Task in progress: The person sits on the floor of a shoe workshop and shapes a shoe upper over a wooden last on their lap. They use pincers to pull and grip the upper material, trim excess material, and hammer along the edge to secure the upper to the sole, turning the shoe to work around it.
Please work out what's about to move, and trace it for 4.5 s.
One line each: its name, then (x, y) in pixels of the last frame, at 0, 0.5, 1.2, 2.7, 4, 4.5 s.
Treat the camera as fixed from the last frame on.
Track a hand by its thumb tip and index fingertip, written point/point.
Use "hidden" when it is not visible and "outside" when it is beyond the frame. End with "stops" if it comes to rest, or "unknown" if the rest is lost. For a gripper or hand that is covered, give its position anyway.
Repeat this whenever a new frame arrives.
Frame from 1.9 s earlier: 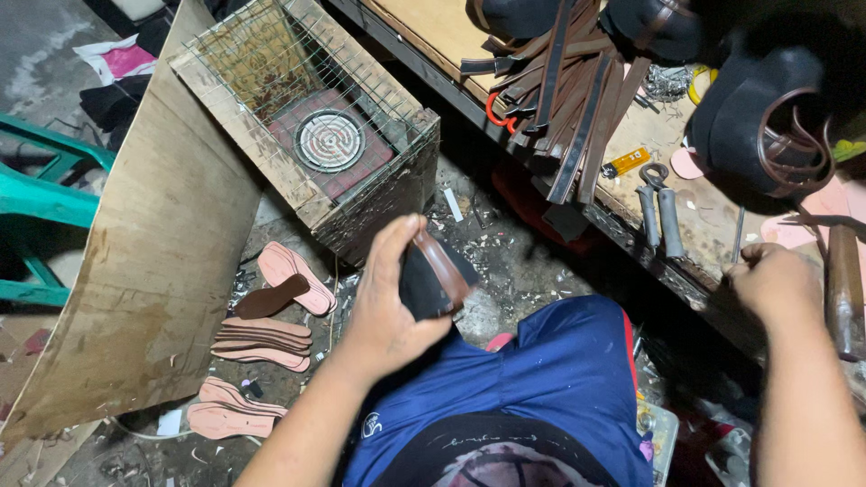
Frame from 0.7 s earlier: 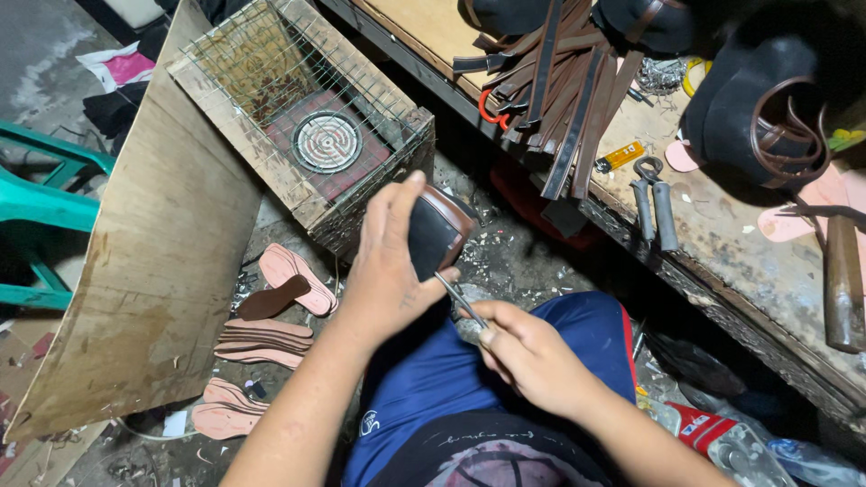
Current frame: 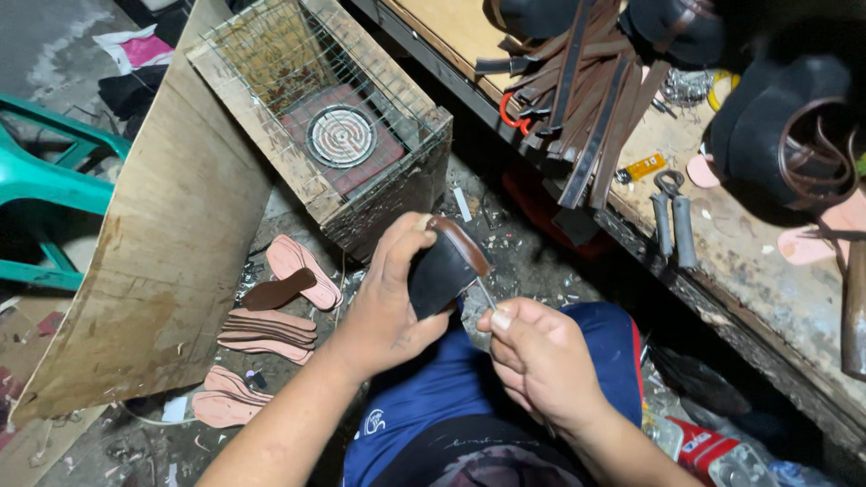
black shoe upper on wooden last: (444, 268) (431, 296) (421, 304) (468, 326) (438, 307) (415, 338)
thin metal rod: (492, 306) (459, 345) (445, 348) (507, 329) (474, 307) (450, 353)
left hand: (445, 308)/(432, 230) (451, 319)/(413, 246) (441, 333)/(410, 259) (495, 333)/(443, 285) (453, 330)/(406, 255) (454, 374)/(405, 271)
right hand: (495, 318)/(479, 324) (491, 356)/(477, 364) (475, 340)/(467, 332) (518, 320)/(509, 305) (495, 320)/(488, 296) (484, 367)/(462, 338)

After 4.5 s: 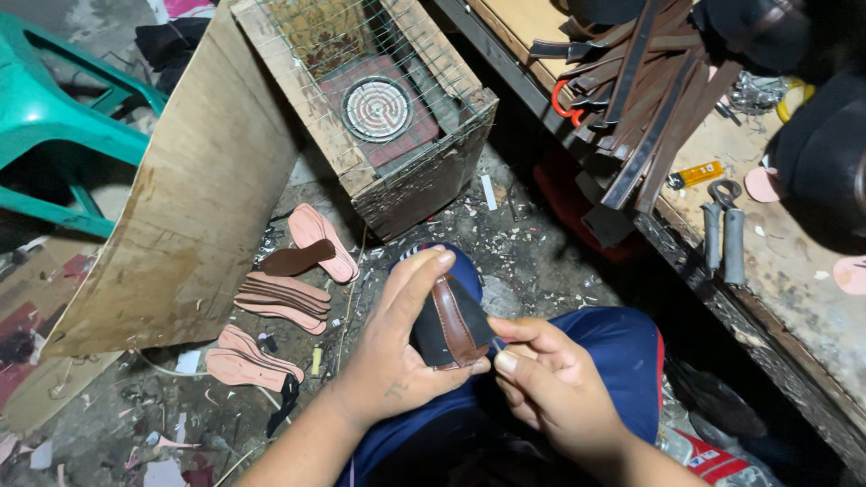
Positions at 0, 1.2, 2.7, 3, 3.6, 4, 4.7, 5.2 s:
black shoe upper on wooden last: (448, 325) (413, 251) (514, 326) (512, 325) (507, 310) (500, 300) (506, 322) (509, 324)
thin metal rod: (498, 348) (820, 267) stops
gray-handled pincers: (724, 229) (725, 223) (661, 339) (658, 348) (648, 323) (602, 367) (626, 389) (633, 387)
left hand: (482, 366)/(446, 255) (385, 206)/(392, 174) (551, 351)/(566, 309) (551, 359)/(580, 333) (520, 342)/(545, 302) (528, 334)/(542, 287) (536, 354)/(568, 318) (533, 366)/(572, 330)
right hand: (509, 361)/(488, 329) (729, 223)/(751, 211) (583, 360)/(613, 334) (578, 351)/(576, 346) (579, 338)/(564, 338) (568, 399)/(549, 368) (610, 424)/(596, 410) (618, 432)/(611, 395)

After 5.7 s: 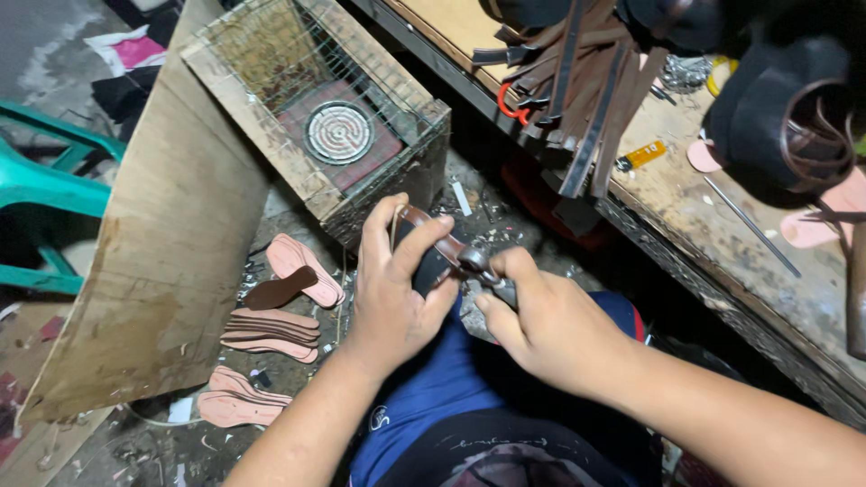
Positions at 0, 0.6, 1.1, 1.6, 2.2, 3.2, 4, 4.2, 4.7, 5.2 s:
black shoe upper on wooden last: (426, 254) (385, 234) (389, 264) (418, 282) (428, 291) (423, 322) (415, 310) (411, 305) (464, 370) (510, 306)
gray-handled pincers: (490, 277) (425, 239) (451, 309) (480, 322) (498, 347) (496, 358) (478, 326) (499, 340) (704, 204) (712, 220)
left hand: (454, 276)/(442, 215) (392, 239)/(385, 193) (387, 265)/(382, 218) (425, 314)/(397, 221) (437, 325)/(411, 234) (449, 356)/(410, 260) (429, 344)/(401, 257) (435, 333)/(362, 247) (487, 404)/(442, 309) (556, 343)/(564, 253)
right hand: (486, 308)/(500, 273) (414, 249)/(428, 222) (458, 324)/(443, 316) (466, 356)/(457, 339) (492, 377)/(473, 353) (493, 389)/(479, 349) (441, 346)/(438, 350) (491, 365)/(491, 353) (685, 217)/(721, 185) (581, 255)/(576, 279)

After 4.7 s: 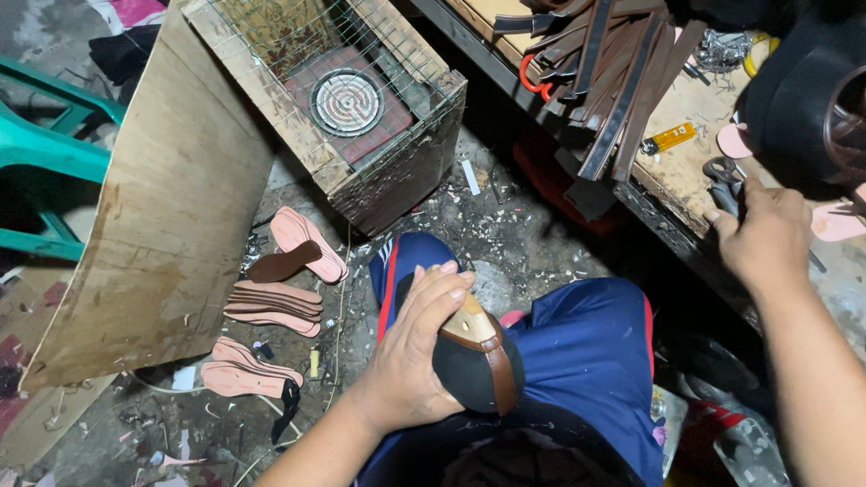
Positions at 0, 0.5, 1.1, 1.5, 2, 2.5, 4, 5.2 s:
black shoe upper on wooden last: (476, 354) (522, 290) (534, 299) (544, 319) (473, 355) (461, 318) (461, 294) (508, 283)
gray-handled pincers: (728, 192) (738, 209) (738, 209) (738, 209) (738, 209) (738, 209) (738, 209) (783, 210)
left hand: (497, 389)/(457, 292) (568, 329)/(583, 238) (544, 327)/(588, 264) (534, 344)/(561, 271) (464, 364)/(486, 300) (452, 300)/(456, 254) (424, 257)/(430, 258) (528, 285)/(528, 266)
right hand: (707, 205)/(748, 172) (597, 241)/(589, 265) (601, 249)/(589, 278) (624, 270)/(596, 298) (518, 333)/(491, 290) (500, 327)/(502, 309) (474, 317)/(482, 272) (780, 206)/(753, 199)

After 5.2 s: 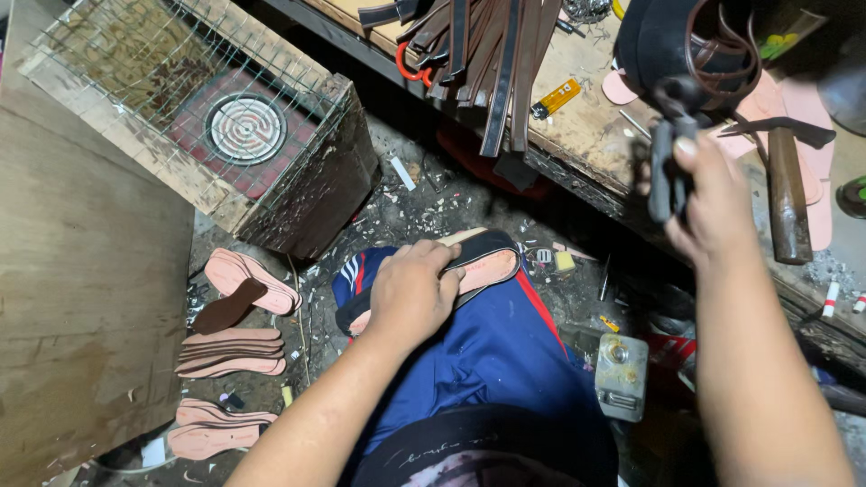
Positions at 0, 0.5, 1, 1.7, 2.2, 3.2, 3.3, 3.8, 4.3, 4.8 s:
black shoe upper on wooden last: (440, 277) (441, 284) (443, 270) (457, 268) (462, 268) (427, 284) (428, 287) (428, 282) stops
gray-handled pincers: (673, 146) (519, 310) (498, 284) (511, 303) (492, 293) (442, 333) (442, 333) (432, 334) (437, 342) (427, 325)
left hand: (458, 274)/(456, 255) (474, 311)/(474, 274) (456, 271)/(455, 248) (472, 272)/(456, 245) (465, 292)/(463, 244) (382, 323)/(372, 284) (387, 328)/(377, 291) (390, 329)/(381, 295) (397, 342)/(393, 308) (383, 328)/(380, 293)
right hand: (669, 143)/(648, 140) (522, 337)/(525, 300) (492, 302)/(508, 283) (514, 322)/(522, 291) (499, 318)/(503, 285) (438, 354)/(436, 344) (433, 352)/(438, 347) (424, 363)/(419, 329) (441, 365)/(439, 314) (418, 333)/(422, 311)

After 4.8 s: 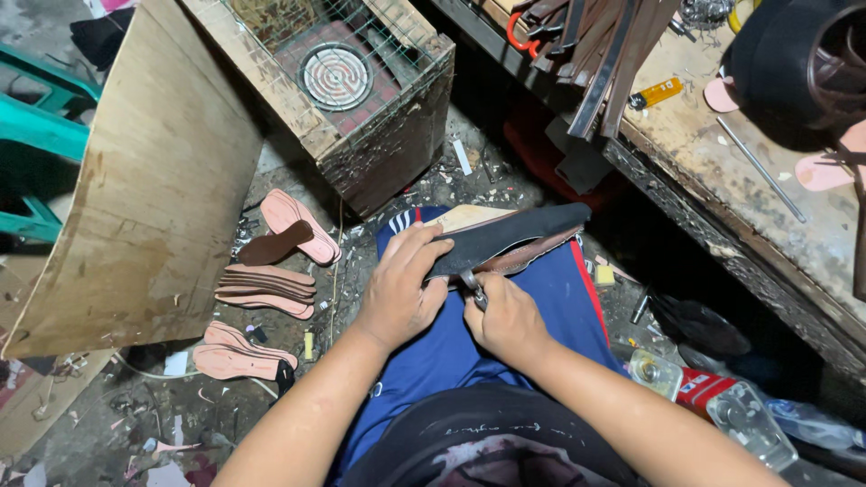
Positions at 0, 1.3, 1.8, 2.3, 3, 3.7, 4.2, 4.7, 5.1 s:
black shoe upper on wooden last: (494, 239) (502, 240) (504, 249) (513, 247) (506, 248) (516, 247) (518, 253) (519, 247) (519, 255)
gray-handled pincers: (476, 291) (507, 284) (501, 302) (495, 295) (517, 294) (529, 286) (530, 295) (550, 281) (547, 296)
left hand: (439, 280)/(445, 244) (462, 278)/(471, 227) (460, 278)/(468, 231) (482, 272)/(487, 220) (484, 287)/(477, 231) (496, 279)/(498, 223) (497, 283)/(500, 228) (514, 272)/(508, 219) (512, 281)/(508, 227)
right hand: (465, 297)/(475, 277) (523, 306)/(529, 277) (507, 327)/(515, 310) (506, 323)/(519, 308) (529, 320)/(542, 311) (542, 310)/(553, 295) (536, 320)/(556, 310) (564, 307)/(569, 281) (558, 318)/(571, 305)

